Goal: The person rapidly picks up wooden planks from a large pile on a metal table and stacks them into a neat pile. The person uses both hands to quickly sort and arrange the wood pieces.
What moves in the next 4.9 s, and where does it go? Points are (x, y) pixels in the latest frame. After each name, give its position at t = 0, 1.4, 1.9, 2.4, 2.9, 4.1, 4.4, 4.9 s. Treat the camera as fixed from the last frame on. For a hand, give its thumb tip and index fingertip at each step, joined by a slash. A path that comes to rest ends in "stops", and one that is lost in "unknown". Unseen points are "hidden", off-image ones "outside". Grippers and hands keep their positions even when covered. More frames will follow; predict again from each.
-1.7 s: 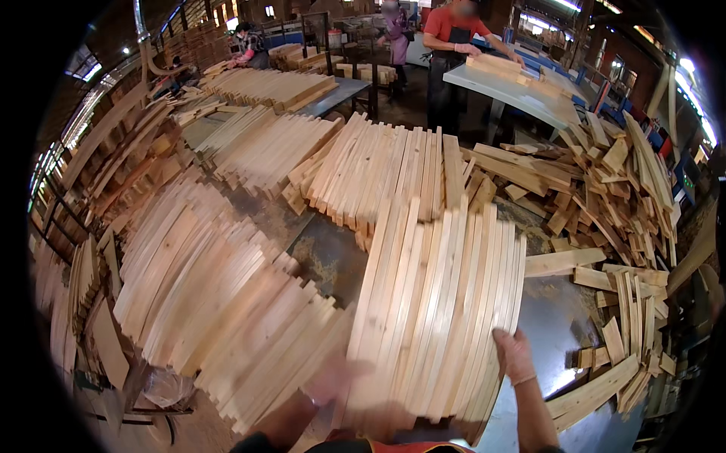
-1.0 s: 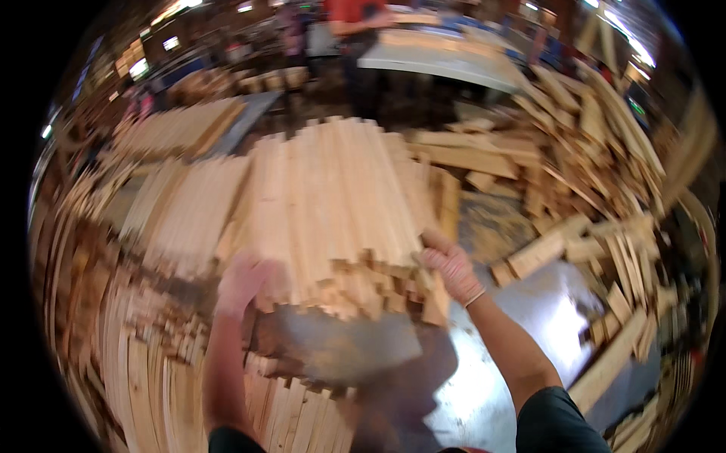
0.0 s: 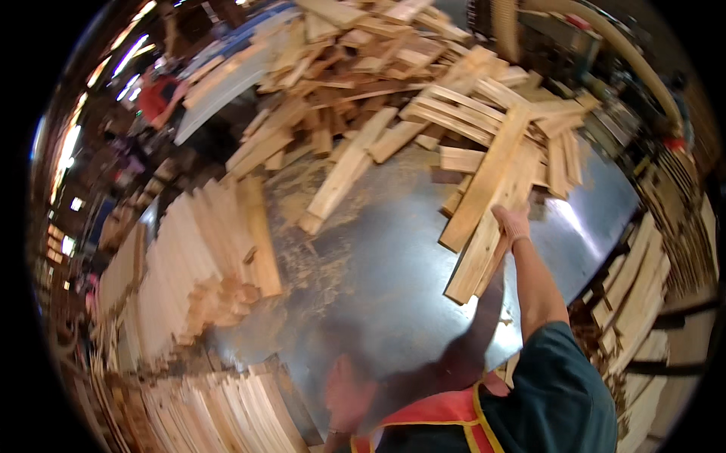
tan wooden plank: (488, 176) (328, 294) (328, 294) (383, 235) (384, 340) (300, 406) hidden hidden
knotty wooden plank: (493, 232) hidden outside (447, 202) (499, 141) (499, 141) (499, 141) hidden
golden wooden plank: hidden hidden (556, 196) (556, 196) (556, 196) (410, 299) (363, 327) hidden
pale wooden plank: hidden hidden hidden (504, 215) (504, 215) (502, 223) (477, 260) (390, 331)
left hand: (374, 383)/(344, 356) (308, 428)/(280, 418) (375, 361)/(352, 335) (402, 320)/(388, 304) (395, 357)/(388, 358) (432, 335)/(432, 332) (383, 383)/(380, 387) (341, 421)/(325, 415)

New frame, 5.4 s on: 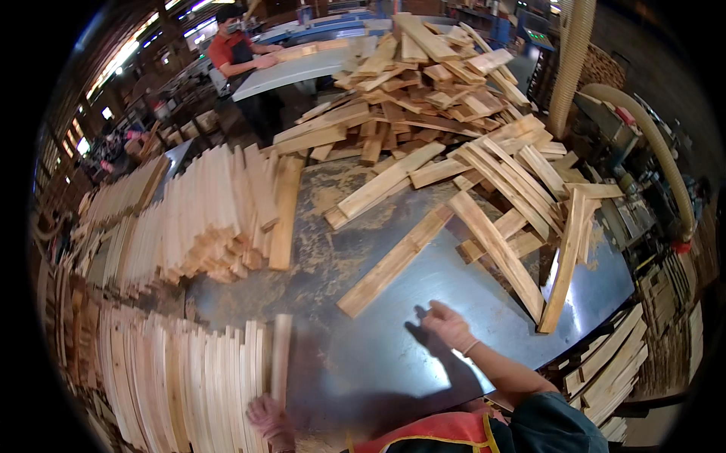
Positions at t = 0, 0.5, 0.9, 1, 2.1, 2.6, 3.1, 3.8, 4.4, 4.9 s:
brown knotted plank: (395, 260) (391, 265) (392, 280) (388, 290) (281, 374) (280, 370) hidden hidden hidden hidden
tan wooden plank: (564, 260) (564, 267) (503, 264) (489, 280) (291, 369) (291, 375) (291, 375) hidden hidden hidden
light wooden plank: hidden hidden hidden hidden (517, 206) (487, 230) (463, 278) (325, 367) (302, 355) hidden
wide wooden plank: hidden hidden hidden hidden hidden hidden (547, 219) (547, 219) (547, 219) (541, 241)
tan wooden plank: hidden hidden hidden hidden hidden hidden hidden hidden (509, 238) (498, 249)
left hand: (281, 409)/(263, 395) (359, 327)/(337, 298) (371, 348)/(349, 323) (371, 362)/(354, 344) (305, 403)/(283, 391) (401, 379)/(390, 370) (398, 391)/(389, 385) (322, 420)/(306, 414) (412, 375)/(393, 346) (427, 375)/(411, 347)
right hand: (424, 319)/(429, 304) (560, 265)/(573, 257) (499, 277)/(501, 268) (481, 293)/(482, 285) (391, 347)/(384, 336) (487, 250)/(472, 212) (439, 305)/(434, 290) (439, 315)/(437, 304) (469, 284)/(466, 276) (525, 261)/(546, 256)

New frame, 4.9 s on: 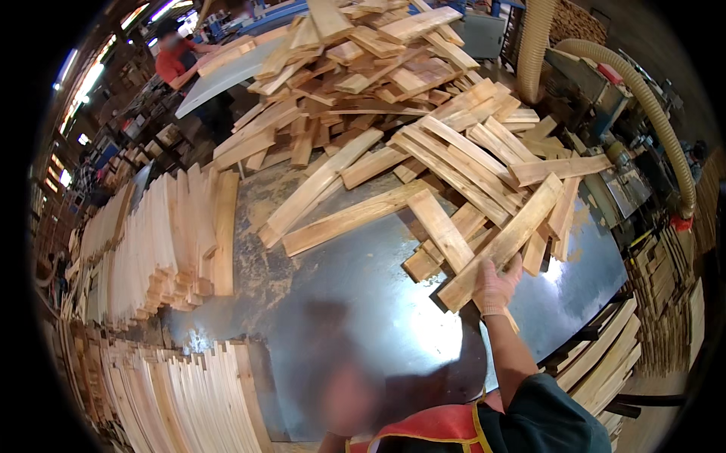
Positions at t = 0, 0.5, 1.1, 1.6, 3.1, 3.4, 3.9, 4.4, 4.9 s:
wide wooden plank: (501, 241) (420, 312) (263, 382) (257, 389) hidden hidden hidden hidden hidden
tan wooden plank: (454, 247) (385, 333) (304, 389) (270, 384) hidden hidden hidden hidden hidden
reddish wooden plank: hidden hidden (305, 365) (305, 365) (297, 378) (264, 391) (272, 400) stops
brown wooden plank: hidden hidden hidden hidden (348, 341) (349, 340) (300, 375) (299, 372) (341, 366)
pale narrow plank: hidden hidden hidden hidden hidden hidden (536, 263) (534, 250) (340, 362)
left hand: (374, 394)/(355, 365) (356, 401)/(331, 369) outside/(325, 433) (284, 428)/(259, 418) (326, 410)/(322, 396) (283, 432)/(262, 422) (336, 413)/(306, 402) (330, 415)/(300, 398) (358, 406)/(343, 385)
right hand: (485, 262)/(513, 253) (385, 347)/(395, 333) (319, 414)/(319, 403) (285, 407)/(267, 390) (363, 371)/(359, 346) (350, 381)/(353, 345) (421, 280)/(424, 253) (525, 262)/(546, 243) (344, 369)/(351, 351)

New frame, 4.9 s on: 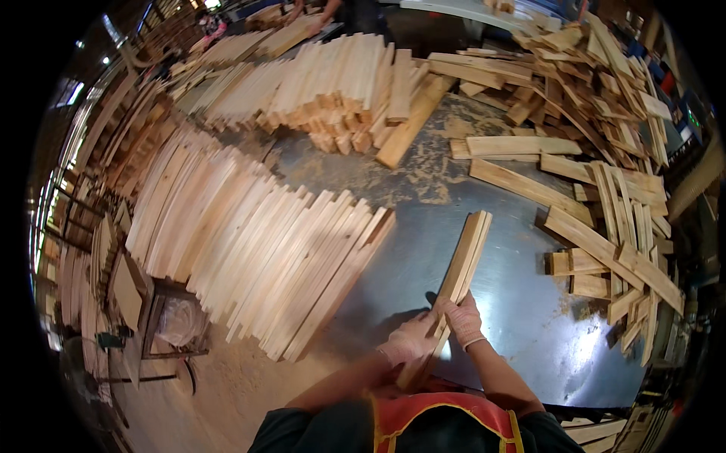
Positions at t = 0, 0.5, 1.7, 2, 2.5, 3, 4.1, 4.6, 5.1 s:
brown wooden plank: (445, 294) (368, 280) (183, 211) hidden hidden hidden hidden hidden hidden
pale narrow plank: (463, 289) (428, 293) (347, 289) (355, 283) hidden hidden hidden hidden hidden
bundle of edge-stacked planks: hidden hidden hidden hidden (328, 278) (358, 281) (370, 270) (368, 275) (366, 252)
left hand: (434, 338)/(431, 312) (355, 329)/(366, 307) (178, 251)/(170, 234) (170, 263)/(154, 249) (250, 335)/(262, 332) (327, 283)/(315, 274) (312, 306)/(315, 279) (337, 273)/(322, 270) (323, 237)/(307, 206)
right hand: (446, 298)/(456, 288) (423, 295)/(436, 283) (365, 298)/(373, 278) (362, 296)/(373, 279) (355, 289)/(369, 273) (378, 273)/(398, 263) (408, 324)/(417, 294) (390, 279)/(401, 278) (387, 266)/(387, 259)

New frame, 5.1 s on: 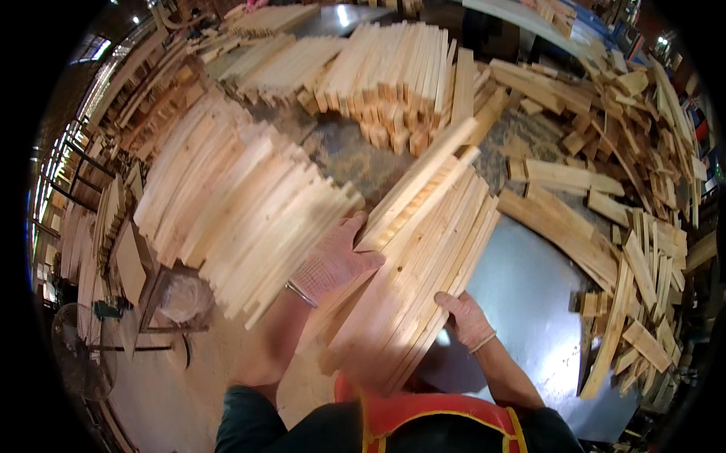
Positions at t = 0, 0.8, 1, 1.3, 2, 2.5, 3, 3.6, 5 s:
bundle of edge-stacked planks: (414, 272) (389, 66) (381, 70) (381, 59) stops
pale wooden slat: (414, 187) (391, 23) (380, 25) (401, 10) (359, 121) (311, 235) (326, 257) hidden hidden
tan wooden plank: hidden hidden hidden hidden (588, 311) (569, 293) (386, 287) (326, 248) hidden
left hand: (377, 257)/(358, 214) (374, 40)/(375, 25) (372, 40)/(373, 25) (388, 26)/(388, 11) (315, 165)/(317, 157) (309, 266)/(311, 246) (304, 293)/(299, 269) (333, 305)/(335, 273) (314, 293)/(310, 264)
right hand: (438, 294)/(433, 281) (399, 64)/(411, 69) (394, 67)/(411, 71) (392, 75)/(408, 78) (589, 280)/(611, 283) (564, 306)/(569, 292) (381, 296)/(385, 286) (576, 285)/(600, 283) (436, 349)/(442, 337)

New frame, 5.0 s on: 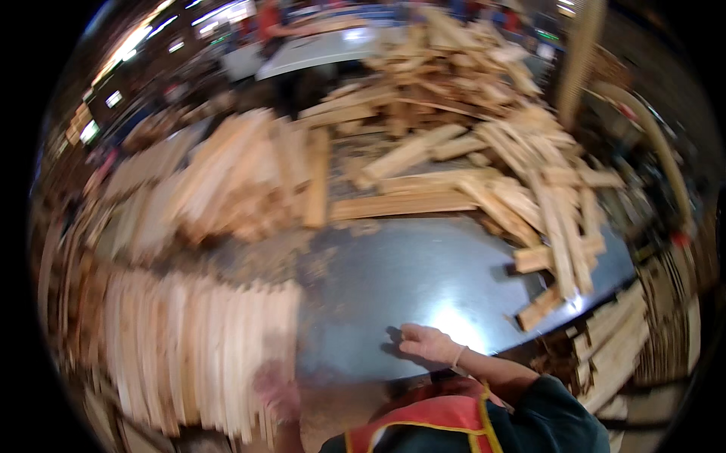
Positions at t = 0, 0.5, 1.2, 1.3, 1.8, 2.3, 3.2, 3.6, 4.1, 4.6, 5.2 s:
light wooden plank: hidden (558, 233) (468, 264) (446, 273) (380, 305) (502, 162) stops
pale wooden plank: hidden (541, 232) (450, 270) (430, 290) (333, 334) (306, 333) (308, 349) hidden hidden hidden hidden
pinkish wooden plank: hidden hidden (543, 227) (543, 227) (543, 227) (543, 227) (478, 269) (411, 295) (304, 348) hidden hidden
brown knotted plank: hidden hidden (553, 290) (553, 290) (553, 290) (553, 290) (546, 301) (509, 308) (365, 340) (312, 352) (317, 351)
golden wooden plank: hidden hidden (537, 272) (537, 272) (537, 272) (537, 272) (537, 272) (537, 272) (537, 272) (525, 271) (436, 307)
left hand: (291, 383)/(270, 363) (375, 374)/(357, 346) (442, 317)/(420, 309) (436, 312)/(417, 306) (344, 359)/(336, 349) (303, 383)/(280, 369) (434, 344)/(419, 310) (388, 373)/(383, 353) (347, 390)/(323, 371) (335, 382)/(311, 362) (438, 327)/(438, 317)
right hand: (400, 347)/(399, 337) (564, 227)/(577, 224) (464, 270)/(483, 249) (442, 283)/(456, 267) (374, 307)/(374, 302) (463, 265)/(472, 250) (570, 273)/(578, 283) (522, 296)/(522, 291) (368, 346)/(365, 340) (505, 297)/(498, 271) (489, 249)/(499, 214)

